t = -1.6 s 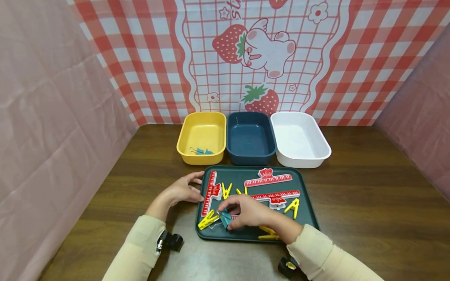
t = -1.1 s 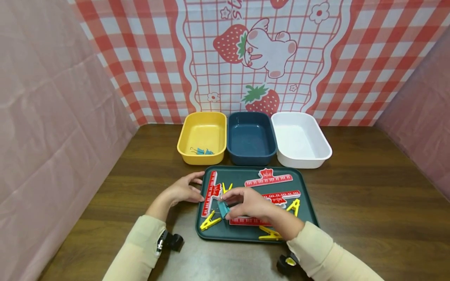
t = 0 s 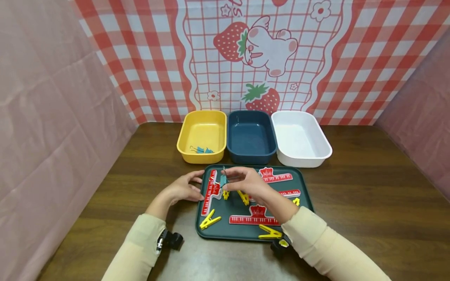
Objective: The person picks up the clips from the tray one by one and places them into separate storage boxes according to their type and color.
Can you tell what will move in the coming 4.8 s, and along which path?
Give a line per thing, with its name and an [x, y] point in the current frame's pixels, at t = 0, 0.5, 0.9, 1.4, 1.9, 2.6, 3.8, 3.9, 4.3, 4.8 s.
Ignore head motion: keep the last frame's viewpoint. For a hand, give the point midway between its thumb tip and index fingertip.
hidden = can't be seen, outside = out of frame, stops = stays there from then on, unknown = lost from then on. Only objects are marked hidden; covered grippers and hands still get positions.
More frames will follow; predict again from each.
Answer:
teal binder clip: [223, 180] [221, 169] [219, 163] [218, 153] [217, 145] [218, 142] [214, 148] stops
right hand: [227, 179] [226, 168] [223, 161] [221, 151] [220, 143] [220, 139] [229, 143] [230, 144] [232, 147] [234, 155]

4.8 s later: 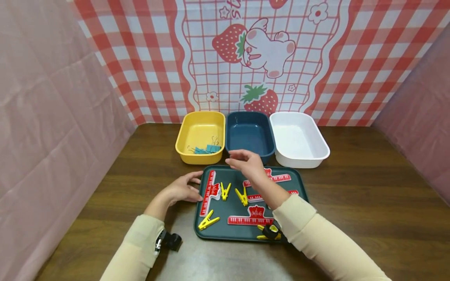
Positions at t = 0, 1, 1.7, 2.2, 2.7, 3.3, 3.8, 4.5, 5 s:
red piano-key clip with white back: [259, 197] [259, 197] [259, 197] [259, 197] [259, 197] [273, 198] [273, 198] [269, 192] [269, 191]
right hand: [232, 156] [244, 172] [259, 177] [269, 182] [273, 187] [276, 197] [275, 199] [277, 190] [277, 189]

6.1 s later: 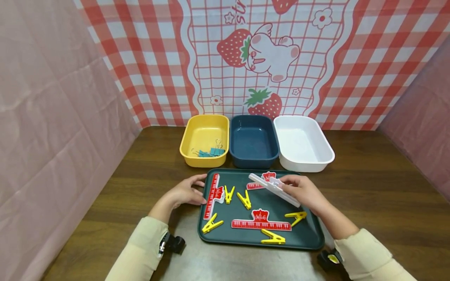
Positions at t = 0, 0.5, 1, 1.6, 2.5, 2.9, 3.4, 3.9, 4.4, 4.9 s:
red piano-key clip with white back: [275, 188] [273, 184] [271, 178] [270, 170] [265, 156] [263, 153] [261, 148] [259, 143] [245, 144] [245, 144]
right hand: [282, 183] [280, 178] [279, 171] [280, 164] [274, 153] [272, 149] [271, 143] [269, 138] [268, 133] [270, 134]

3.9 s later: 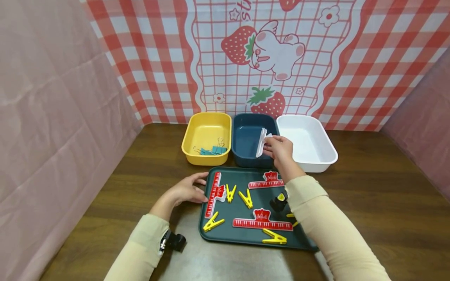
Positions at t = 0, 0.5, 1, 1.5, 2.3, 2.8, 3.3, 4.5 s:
red piano-key clip with white back: [262, 142] [248, 143] stops
right hand: [272, 137] [271, 133] [273, 133] [276, 137] [279, 146] [281, 154] [280, 163] [279, 174]

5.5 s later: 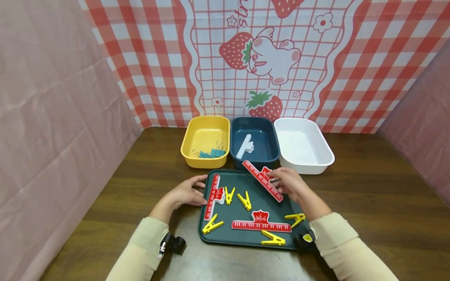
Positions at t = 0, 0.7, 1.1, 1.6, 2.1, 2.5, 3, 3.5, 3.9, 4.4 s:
red piano-key clip with white back: [264, 180] [261, 180] [261, 172] [262, 161] [261, 154] [259, 150] [258, 146] [255, 144] [257, 151] [257, 151]
right hand: [273, 174] [270, 174] [270, 167] [271, 157] [270, 150] [269, 145] [266, 140] [263, 138] [265, 135] [270, 137]

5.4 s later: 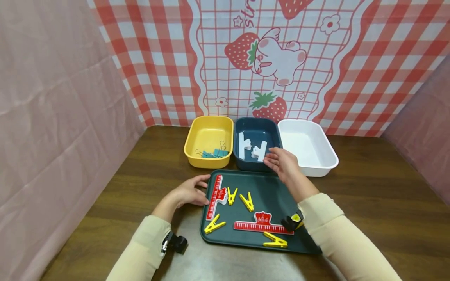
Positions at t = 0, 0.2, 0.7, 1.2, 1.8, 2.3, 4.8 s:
red piano-key clip with white back: [264, 226] [264, 226] [264, 226] [264, 226] [264, 226] [264, 226] [260, 169]
right hand: [274, 149] [274, 152] [274, 162] [271, 173] [268, 192] [264, 213] [273, 167]

